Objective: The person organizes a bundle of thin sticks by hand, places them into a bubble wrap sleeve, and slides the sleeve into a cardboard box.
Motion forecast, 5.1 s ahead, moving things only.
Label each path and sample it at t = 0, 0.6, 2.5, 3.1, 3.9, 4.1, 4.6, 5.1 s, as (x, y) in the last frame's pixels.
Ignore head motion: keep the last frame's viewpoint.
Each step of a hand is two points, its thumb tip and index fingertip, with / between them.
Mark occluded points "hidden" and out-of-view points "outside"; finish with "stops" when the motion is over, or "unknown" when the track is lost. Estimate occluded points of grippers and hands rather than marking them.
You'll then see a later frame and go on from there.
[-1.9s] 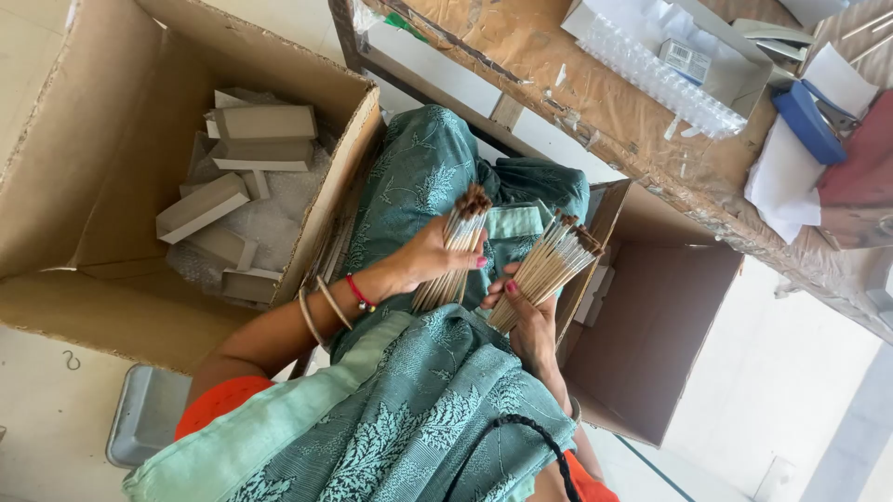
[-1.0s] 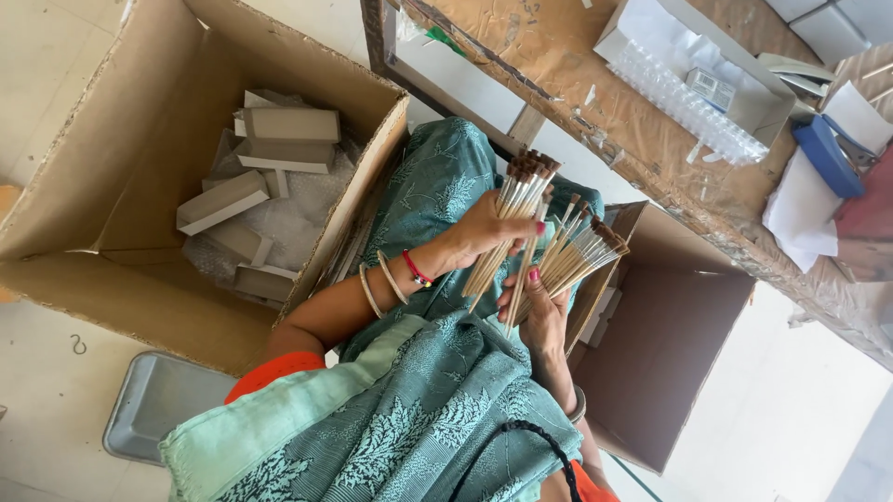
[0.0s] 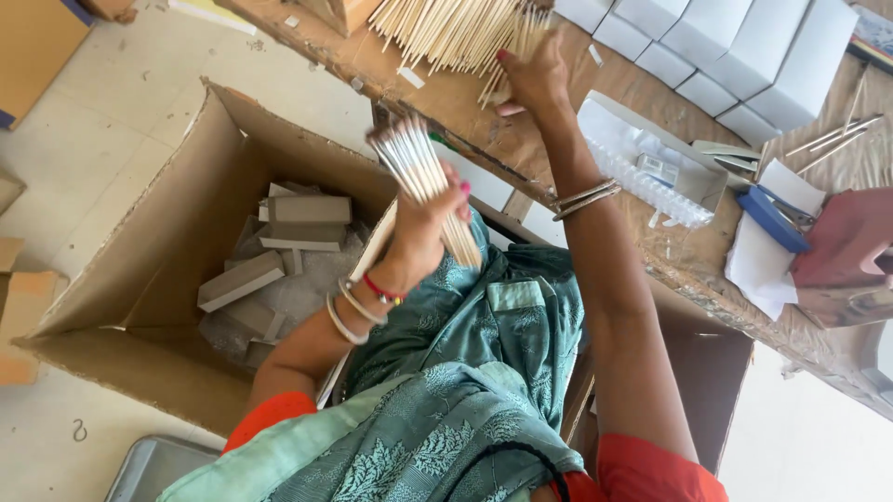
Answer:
bundle of wooden paintbrushes: (426, 188) (768, 189) (636, 176) stops
bundle of wooden paintbrushes: (516, 49) (529, 104) hidden hidden hidden hidden hidden hidden
bundle of wooden paintbrushes: hidden hidden (474, 34) (516, 1) (536, 367) (522, 382) (531, 353) (540, 334)
left hand: (465, 191)/(450, 178) (658, 230)/(693, 182) (483, 42)/(469, 46) (531, 12)/outside (518, 331)/(525, 310) (559, 357)/(579, 335) (500, 313)/(515, 321) (493, 290)/(506, 295)
right hand: (500, 53)/(552, 31) (679, 187)/(689, 173) unknown

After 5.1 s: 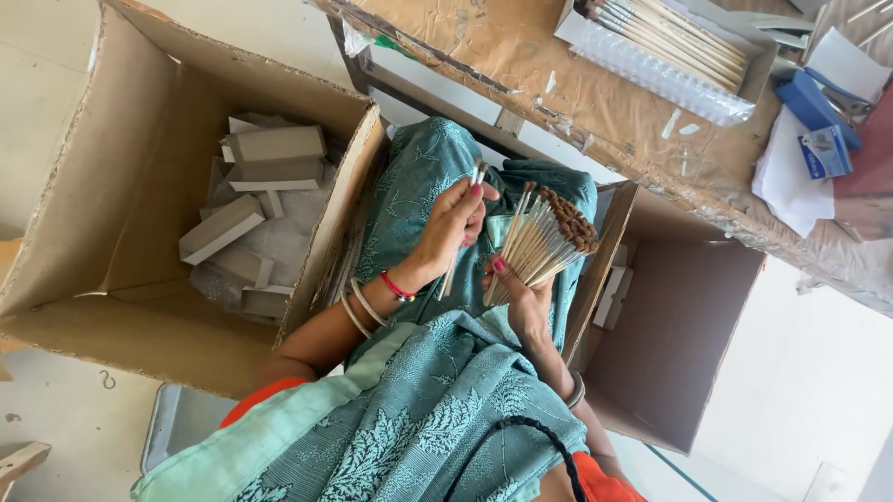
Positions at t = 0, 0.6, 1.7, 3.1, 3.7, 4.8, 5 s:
bundle of wooden paintbrushes: (541, 244) (556, 242) (552, 243) (531, 240) (529, 235) (525, 241) (522, 233)
left hand: (485, 198)/(500, 204) (528, 219)/(521, 222) (513, 209)/(510, 213) (518, 208)/(519, 211) (526, 219)/(526, 211) (497, 191)/(501, 188) (529, 219)/(515, 229)
right hand: (497, 264)/(499, 252) (511, 267)/(509, 254) (511, 263)/(509, 253) (504, 262)/(504, 247) (508, 258)/(501, 250) stops

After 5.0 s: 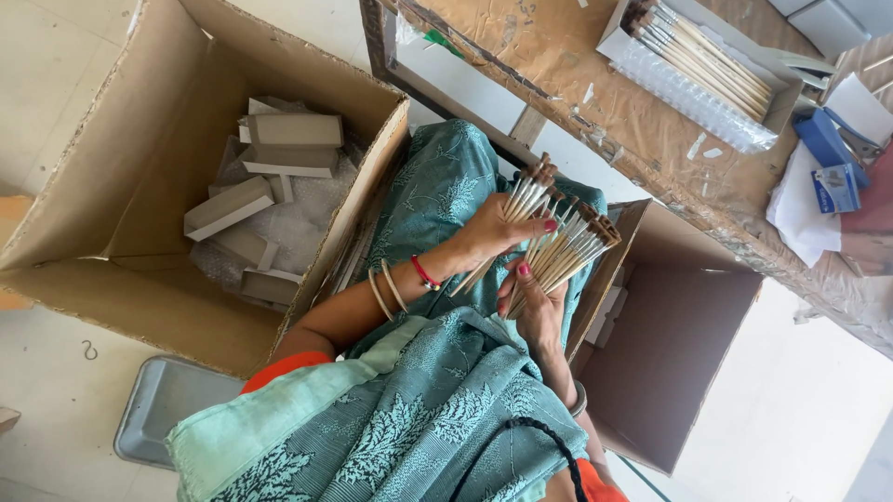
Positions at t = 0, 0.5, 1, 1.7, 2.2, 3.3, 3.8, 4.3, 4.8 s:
bundle of wooden paintbrushes: (537, 237) (533, 236) (532, 238) (531, 240) (532, 232) (509, 221) (498, 214) (511, 227) (500, 224)
left hand: (545, 223)/(529, 233) (543, 229)/(529, 237) (541, 224)/(539, 215) (547, 228)/(541, 220) (555, 233)/(550, 225) (528, 219)/(527, 207) (530, 216)/(523, 204) (545, 234)/(545, 215) (536, 221)/(535, 201)
right hand: (526, 265)/(515, 261) (523, 270)/(510, 260) (531, 270)/(516, 262) (524, 269)/(513, 267) (531, 270)/(513, 275) (527, 268)/(511, 262) (533, 267)/(512, 274) (535, 268)/(515, 271) (540, 269)/(512, 289)

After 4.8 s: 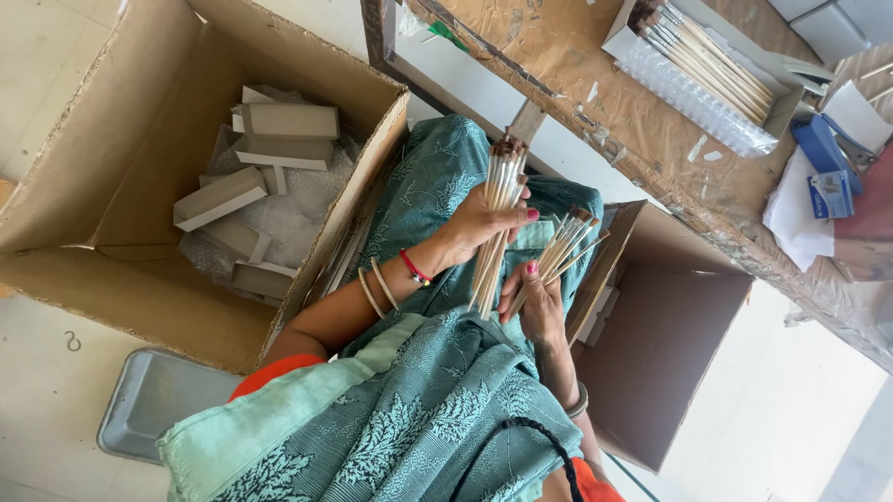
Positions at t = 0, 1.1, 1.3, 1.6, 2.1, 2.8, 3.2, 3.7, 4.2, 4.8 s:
bundle of wooden paintbrushes: (498, 220) (497, 223) (513, 235) (476, 245) (443, 237) (439, 218) (448, 208) (457, 218) (459, 243) (412, 69)
small bunch of wooden paintbrushes: hidden hidden hidden hidden outside outside (515, 220) (517, 234) outside hidden
left hand: (534, 219)/(533, 199) (532, 218)/(532, 200) (550, 247)/(551, 231) (507, 243)/(504, 226) (472, 231)/(465, 219) (470, 210)/(461, 195) (479, 200)/(475, 183) (486, 211)/(478, 190) (488, 245)/(487, 227) (462, 65)/(432, 36)
right hand: (536, 266)/(507, 286) (535, 269)/(493, 296) (530, 277)/(490, 302) (565, 207)/(547, 215) outside outside (499, 241)/(481, 231) (499, 252)/(479, 260) outside (623, 358)/(598, 353)

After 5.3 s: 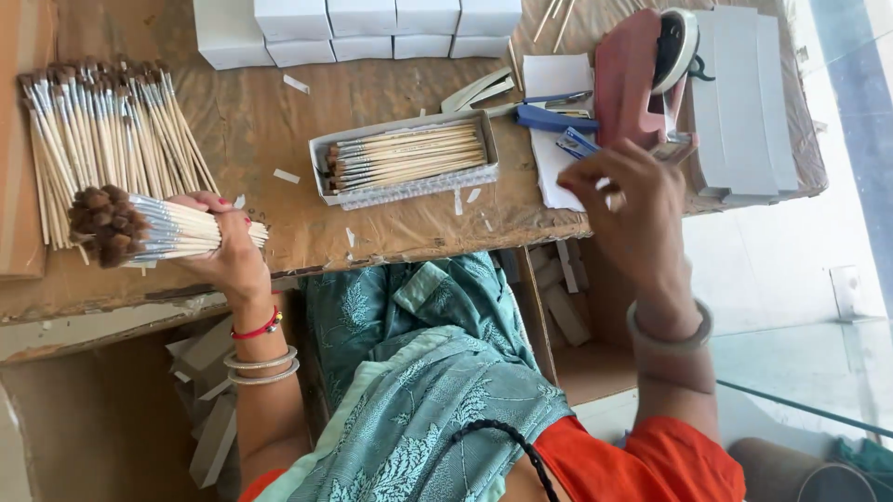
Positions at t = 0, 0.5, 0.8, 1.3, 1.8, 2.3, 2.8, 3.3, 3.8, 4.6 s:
bundle of wooden paintbrushes: (165, 230) (489, 237) (550, 209) (560, 211) (487, 181) (417, 127) (379, 145) (390, 148) (392, 209) (365, 196)
small open white cardboard box: (405, 158) (405, 158) (405, 158) (405, 158) (405, 158) (405, 158) (405, 158) (405, 158) (403, 209) (369, 198)
bubble wrap sheet: (416, 188) (416, 188) (416, 188) (416, 188) (416, 188) (416, 188) (416, 188) (416, 188) (422, 270) (385, 252)
small blue staple box: (579, 145) (553, 127) (545, 108) (560, 109) stops
white paper sheet: (558, 174) (558, 174) (561, 147) (452, 148) (330, 149) hidden hidden hidden hidden hidden
left hand: (230, 205)/(209, 212) (470, 222)/(462, 211) (556, 184)/(547, 170) (548, 198)/(555, 190) (447, 171)/(455, 147) (401, 143)/(390, 122) (403, 144)/(377, 112) (297, 162)/(301, 113) (326, 266)/(297, 182) (340, 202)/(334, 171)
right hand: (562, 197)/(573, 195) (575, 131)/(567, 143) (561, 119)/(554, 126) unknown

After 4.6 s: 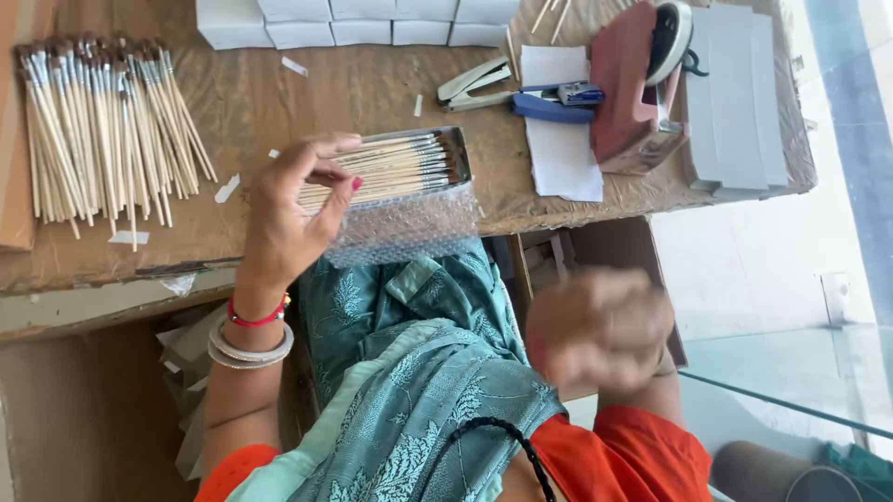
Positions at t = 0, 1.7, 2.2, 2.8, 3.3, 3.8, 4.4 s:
small open white cardboard box: (386, 174) hidden hidden (446, 196) (446, 196) (456, 201) (438, 181)
bubble wrap sheet: (402, 227) hidden (488, 234) (488, 234) (467, 255) (463, 227) (430, 176)
white paper sheet: (564, 159) (621, 246) (504, 150) (447, 176) (450, 188) (440, 175) (433, 163)
left hand: (358, 177)/(353, 144) (593, 201)/(598, 181) (421, 121)/(412, 124) (505, 206)/(451, 154) (449, 232)/(405, 170) (399, 207)/(387, 172) (372, 155)/(380, 154)
right hand: (561, 329)/(556, 329) (661, 244)/(661, 228) (584, 116)/(610, 122) (508, 153)/(507, 148) (501, 229)/(486, 158) (495, 223)/(476, 170) (485, 141)/(482, 134)

